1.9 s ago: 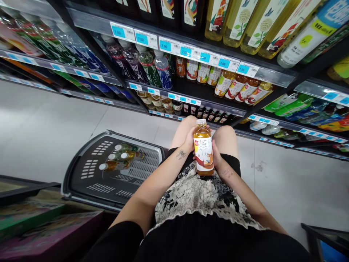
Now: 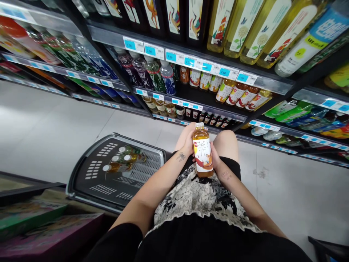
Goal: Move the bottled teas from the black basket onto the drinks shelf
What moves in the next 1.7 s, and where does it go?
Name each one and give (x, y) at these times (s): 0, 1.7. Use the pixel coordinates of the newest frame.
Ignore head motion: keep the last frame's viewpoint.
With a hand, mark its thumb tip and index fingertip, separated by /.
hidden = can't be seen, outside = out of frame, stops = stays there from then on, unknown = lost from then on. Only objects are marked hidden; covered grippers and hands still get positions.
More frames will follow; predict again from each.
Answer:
left hand: (197, 129)/(205, 130) (207, 146)/(204, 135)

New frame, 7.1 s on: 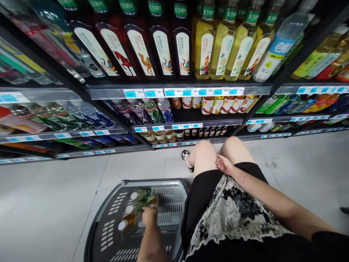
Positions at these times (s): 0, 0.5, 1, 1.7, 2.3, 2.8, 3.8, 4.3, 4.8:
pale yellow tea bottle with orange and white label: (152, 203) hidden hidden (217, 177) (216, 164) (221, 162) stops
right hand: (217, 155)/(217, 163) (215, 155)/(216, 163) (219, 154)/(217, 163) (218, 156)/(209, 174) (229, 173)/(219, 158) (226, 154)/(218, 157) (225, 157)/(221, 158) (223, 158)/(219, 160) (223, 158)/(220, 161)

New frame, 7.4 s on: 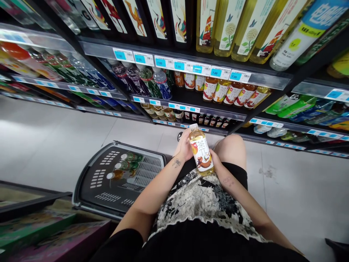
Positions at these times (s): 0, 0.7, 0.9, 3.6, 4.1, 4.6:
pale yellow tea bottle with orange and white label: (201, 151) (203, 146) (203, 141) (198, 88) stops
left hand: (191, 132)/(202, 136) (209, 148)/(201, 138) (210, 142)/(201, 132) (196, 85)/(198, 75) (198, 99)/(188, 83) (160, 168)/(158, 156)
right hand: (205, 148)/(201, 149) (198, 158)/(203, 147) (199, 151)/(207, 140) (182, 148)/(190, 144) (181, 147)/(189, 143) unknown

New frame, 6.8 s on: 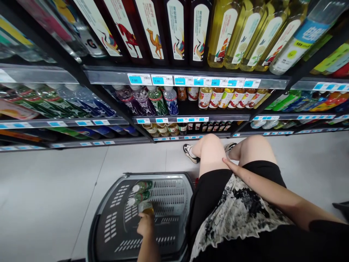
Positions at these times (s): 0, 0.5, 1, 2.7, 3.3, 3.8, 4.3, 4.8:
golden tea bottle with green and white label: hidden (175, 210) (167, 201) (235, 163) (233, 163) stops
right hand: (228, 159)/(226, 158) (223, 157)/(218, 151) (223, 153)/(217, 149) (231, 148)/(224, 164) (229, 148)/(223, 165) stops

